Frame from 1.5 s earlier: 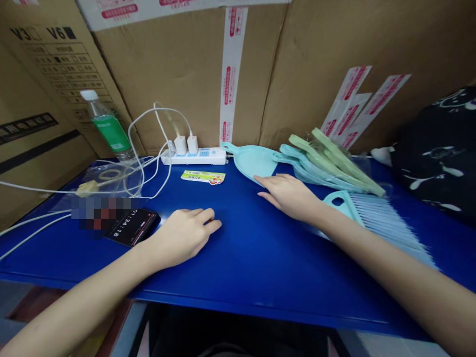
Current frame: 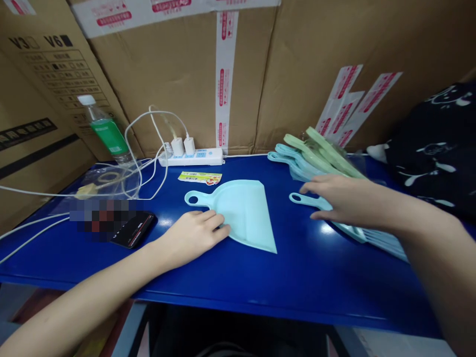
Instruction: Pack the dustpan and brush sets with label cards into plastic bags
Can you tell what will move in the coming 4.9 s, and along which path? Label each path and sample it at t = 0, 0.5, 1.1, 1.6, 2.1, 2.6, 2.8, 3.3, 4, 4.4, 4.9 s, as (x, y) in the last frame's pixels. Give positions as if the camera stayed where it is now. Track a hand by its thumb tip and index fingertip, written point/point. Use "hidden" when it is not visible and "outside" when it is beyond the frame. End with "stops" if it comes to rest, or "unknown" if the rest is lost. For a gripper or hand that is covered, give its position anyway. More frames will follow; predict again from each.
light blue dustpan: (244, 212) (250, 219) (266, 237) (266, 239) (266, 237) (265, 237) (264, 237) (260, 236) (244, 234) (235, 234) (236, 234)
light blue hand brush: (353, 226) (326, 221) (259, 233) (258, 234) (256, 233) (255, 234) (256, 234) (252, 233) (233, 228) (223, 229) (222, 228)
yellow-green label card: (200, 178) (200, 178) (200, 178) (200, 178) (200, 178) (200, 178) (200, 178) (200, 178) (200, 178) (200, 178) (222, 178)
left hand: (217, 226)/(222, 230) (225, 237)/(235, 237) (237, 252)/(245, 251) (209, 207)/(211, 214) (221, 212)/(223, 220) (221, 215)/(229, 217) (221, 217)/(228, 218) (211, 216)/(224, 216) (177, 215)/(203, 214) (175, 212)/(193, 215) (177, 212)/(192, 216)
right hand: (309, 211)/(297, 200) (286, 202)/(291, 202) (227, 215)/(224, 212) (246, 233)/(229, 206) (240, 242)/(221, 208) (237, 240)/(220, 211) (238, 241)/(218, 211) (235, 239)/(218, 204) (241, 215)/(230, 192) (230, 182)/(219, 184) (228, 178)/(231, 184)

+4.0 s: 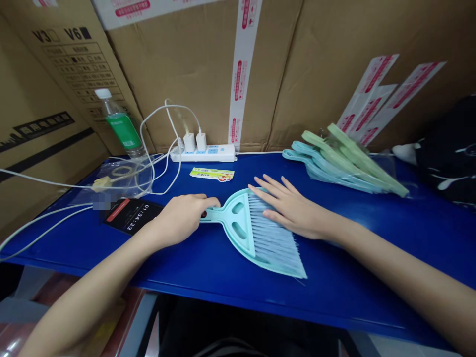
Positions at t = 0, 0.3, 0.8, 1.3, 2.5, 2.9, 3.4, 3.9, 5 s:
light blue dustpan: (257, 232) (248, 231) (249, 231) (252, 230) (255, 229) (257, 231) (264, 227) (272, 217) (311, 202)
light blue hand brush: (251, 225) (243, 225) (243, 225) (247, 224) (251, 223) (251, 226) (259, 221) (266, 210) (302, 195)
yellow-green label card: (212, 174) (212, 174) (239, 173) (268, 209) (273, 229) (275, 233) (281, 228) (289, 217) (334, 205)
clear plastic bag: (120, 178) (120, 178) (120, 178) (120, 178) (120, 178) (120, 178) (117, 173) (113, 167) (204, 202)
left hand: (192, 209)/(216, 210) (189, 206)/(206, 210) (192, 207)/(206, 211) (194, 208)/(207, 211) (196, 208)/(212, 206) (134, 164)/(136, 169) unknown
right hand: (257, 212)/(244, 188) (244, 179)/(233, 180) (245, 173)/(246, 180) (268, 234)/(266, 242) (273, 192)/(262, 184) (267, 190)/(264, 198) (280, 186)/(271, 197) (287, 178)/(276, 189) (312, 162)/(313, 176)

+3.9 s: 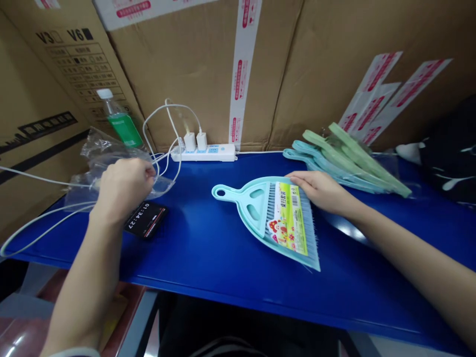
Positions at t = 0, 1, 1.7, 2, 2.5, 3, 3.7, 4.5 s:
light blue dustpan: (271, 216) (310, 202) (269, 230) (268, 227) (271, 228) (263, 233) (258, 230) (256, 228)
light blue hand brush: (266, 209) (301, 195) (263, 222) (262, 220) (265, 221) (256, 226) (253, 223) (251, 221)
yellow-green label card: (289, 217) (333, 205) (289, 231) (287, 230) (290, 230) (281, 236) (275, 234) (272, 232)
clear plastic bag: (112, 167) (201, 201) (208, 212) (206, 217) (210, 218) (214, 221) (220, 220) (221, 218)
left hand: (147, 175)/(149, 180) (206, 200)/(214, 193) (215, 202)/(227, 187) (199, 185)/(206, 182) (182, 193)/(187, 202) (191, 195)/(190, 196) (203, 202)/(192, 188) (205, 201)/(196, 191)
right hand: (286, 177)/(275, 189) (311, 162)/(312, 176) (283, 185)/(274, 199) (281, 185)/(276, 198) (283, 186)/(279, 198) (279, 188)/(275, 203) (278, 188)/(279, 196) (270, 188)/(272, 196)

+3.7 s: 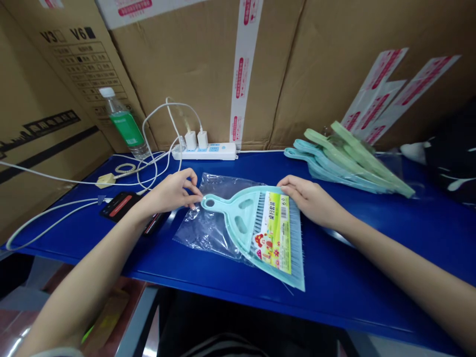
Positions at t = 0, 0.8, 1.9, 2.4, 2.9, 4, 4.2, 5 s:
light blue dustpan: (257, 228) (255, 226) (246, 212) (244, 207) (239, 206) (238, 206) (238, 206) (233, 206)
light blue hand brush: (252, 221) (250, 219) (243, 209) (239, 205) (236, 204) (234, 204) (234, 204) (229, 203)
yellow-green label card: (274, 232) (271, 230) (263, 213) (262, 209) (262, 208) (252, 205) (253, 206) (248, 205)
clear plastic bag: (219, 218) (220, 216) (229, 209) (238, 208) (245, 211) stops
left hand: (203, 199)/(192, 186) (205, 199)/(196, 189) (192, 197)/(194, 189) (190, 196)/(192, 188) (184, 191)/(188, 185) (185, 193)/(188, 186) (186, 192)/(188, 187) (180, 188)/(186, 186)
right hand: (278, 186)/(279, 195) (269, 187)/(272, 195) (271, 198)/(264, 182) (272, 198)/(265, 181) (280, 196)/(266, 188) (262, 207)/(252, 193) (268, 202)/(258, 189) (271, 201)/(263, 191)

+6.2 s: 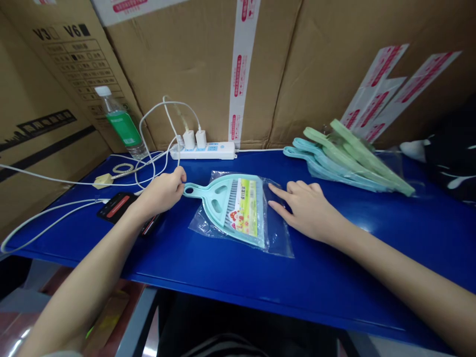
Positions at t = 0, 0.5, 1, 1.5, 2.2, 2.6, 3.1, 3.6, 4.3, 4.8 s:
light blue dustpan: (231, 206) (228, 206) (231, 206) (235, 204) (240, 206) (247, 205) stops
light blue hand brush: (227, 203) (225, 201) (227, 201) (231, 199) (237, 200) (245, 199) stops
yellow-green label card: (245, 206) (242, 207) (243, 207) (245, 208) (245, 214) (249, 214) stops
clear plastic bag: (242, 213) (239, 214) (240, 215) (243, 217) (248, 223) (252, 219) (252, 219) (253, 219) (253, 219) (251, 212)
left hand: (178, 185)/(183, 183) (187, 183)/(185, 186) (198, 195)/(196, 196) (205, 195)/(206, 191) (226, 237)/(227, 225) (222, 222)/(222, 217) (216, 207)/(215, 212) (214, 258)/(219, 236) (220, 236)/(208, 242) (222, 224)/(218, 223)
right hand: (269, 198)/(267, 188) (273, 190)/(269, 181) (282, 192)/(266, 184) (283, 194)/(271, 190) (280, 191)/(275, 193) (282, 212)/(285, 202) (281, 221)/(291, 225) (283, 227)/(292, 227) (285, 225)/(295, 230) (277, 242)/(290, 239)

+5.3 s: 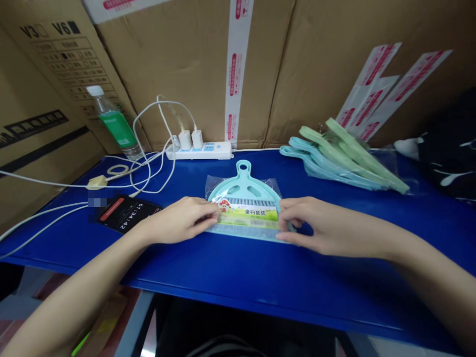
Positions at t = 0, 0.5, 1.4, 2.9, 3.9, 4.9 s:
left hand: (219, 219)/(211, 230) (215, 220)/(210, 227) (204, 210)/(209, 206) (227, 223)/(244, 222) (205, 217)/(214, 219) (203, 211)/(205, 210)
right hand: (271, 235)/(292, 239) (279, 225)/(297, 226) (282, 218)/(278, 216) (256, 216)/(241, 215) (295, 218)/(274, 232) (282, 219)/(287, 215)

